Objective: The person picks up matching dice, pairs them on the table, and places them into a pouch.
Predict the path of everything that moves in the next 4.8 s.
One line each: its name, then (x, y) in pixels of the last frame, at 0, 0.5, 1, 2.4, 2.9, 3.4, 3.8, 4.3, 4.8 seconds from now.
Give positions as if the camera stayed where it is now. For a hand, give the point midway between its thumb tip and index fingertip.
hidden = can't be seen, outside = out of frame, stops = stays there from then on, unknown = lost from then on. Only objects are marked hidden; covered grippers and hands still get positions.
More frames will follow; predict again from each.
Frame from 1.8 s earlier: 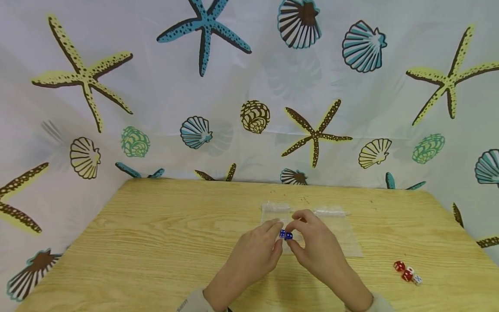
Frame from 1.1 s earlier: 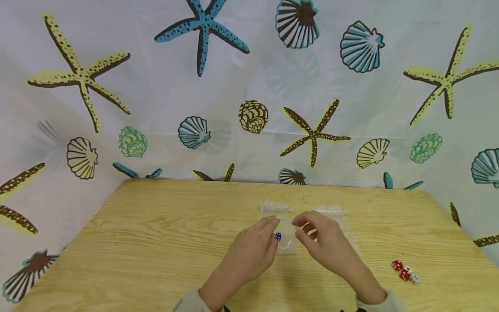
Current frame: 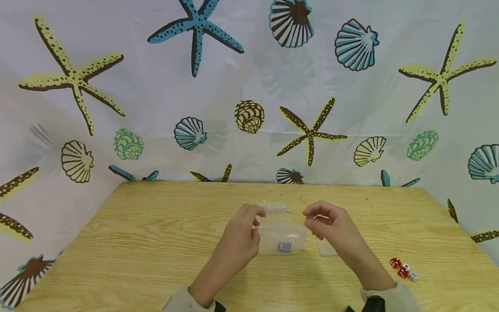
sheer white drawstring pouch: (281, 239) (277, 246) (273, 245) (214, 254) (217, 238) (215, 236) stops
blue die: (281, 247) (277, 254) (273, 258) (211, 269) (213, 259) (215, 252) stops
blue die: (288, 247) (283, 254) (280, 256) (217, 268) (219, 259) (221, 246) stops
left hand: (246, 217) (236, 222) (227, 214) (163, 209) (175, 201) (181, 203) (194, 208) (202, 210) (203, 210)
right hand: (285, 213) (292, 208) (304, 202) (249, 209) (244, 199) (242, 198) (242, 201) (244, 203) (257, 207)

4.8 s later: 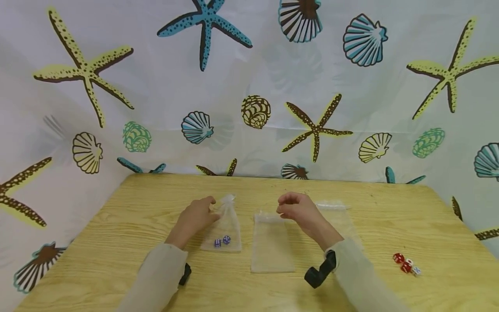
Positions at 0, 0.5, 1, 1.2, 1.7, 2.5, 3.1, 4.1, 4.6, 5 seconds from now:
sheer white drawstring pouch: (272, 243) (272, 243) (272, 243) (274, 243) (274, 242) (277, 230) (277, 229) stops
red die: (398, 258) (398, 258) (398, 258) (398, 258) (398, 258) (399, 256) (397, 255) (359, 247) (325, 253) (298, 263)
left hand: (209, 203) (217, 204) (252, 224) (260, 232) (259, 244) (260, 231) stops
right hand: (262, 201) (293, 212) (329, 221) (341, 223) (360, 232) (372, 243) (365, 246) (331, 239) (303, 243) (280, 252)

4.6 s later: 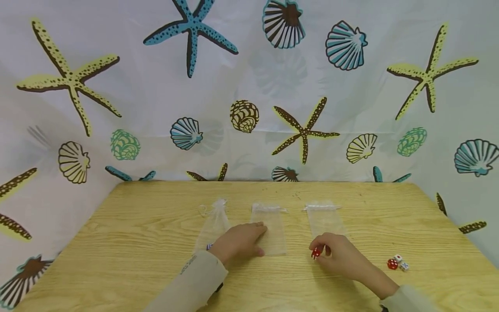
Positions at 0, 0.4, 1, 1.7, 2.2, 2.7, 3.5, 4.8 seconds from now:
red die: (316, 253) (289, 265) (270, 279) stops
red die: (392, 263) (392, 263) (392, 263) (392, 263) (392, 263) (392, 263) (392, 262) (321, 254)
right hand: (294, 244) (272, 255) (253, 268) (259, 262) (295, 251) (340, 245) (360, 250) (297, 247)

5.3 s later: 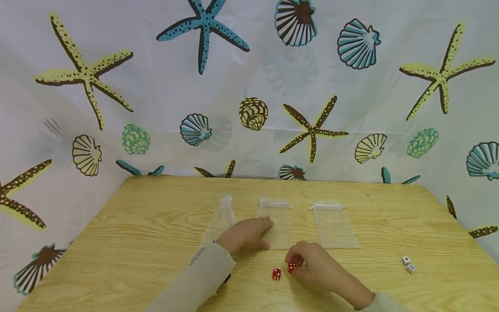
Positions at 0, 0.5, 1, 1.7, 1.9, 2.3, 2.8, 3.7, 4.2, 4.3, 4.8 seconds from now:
sheer white drawstring pouch: (274, 224) (274, 224) (275, 225) (275, 230) (276, 228) (275, 223) (279, 222) (286, 225) (293, 224) (296, 225) (293, 228)
right hand: (274, 257) (271, 263) (276, 252) (278, 230) (278, 223) (277, 215) (277, 203) (280, 203) (287, 199) stops

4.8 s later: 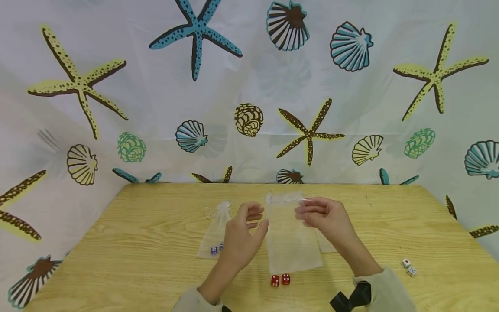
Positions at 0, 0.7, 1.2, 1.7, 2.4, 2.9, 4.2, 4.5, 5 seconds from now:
sheer white drawstring pouch: (291, 233) (281, 240) (280, 228) (280, 229) (284, 229) (289, 228) (281, 231) stops
left hand: (251, 207) (253, 212) (255, 213) (257, 217) (262, 219) (271, 222) (257, 224) stops
right hand: (282, 204) (274, 209) (277, 205) (275, 210) (271, 217) (270, 219) (267, 226) (269, 230) (271, 251)

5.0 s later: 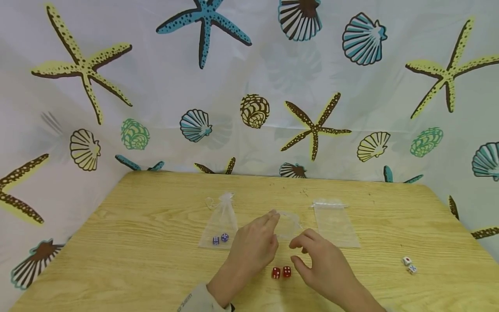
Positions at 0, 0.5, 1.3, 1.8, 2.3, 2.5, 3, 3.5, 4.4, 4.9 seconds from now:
red die: (287, 271) (287, 271) (285, 273) (292, 264) (294, 244) (292, 235) (289, 232) (289, 236) (279, 225) (278, 226)
right hand: (274, 244) (269, 261) (269, 263) (276, 255) (277, 236) (276, 228) (273, 226) (275, 225) (277, 225) (271, 247)

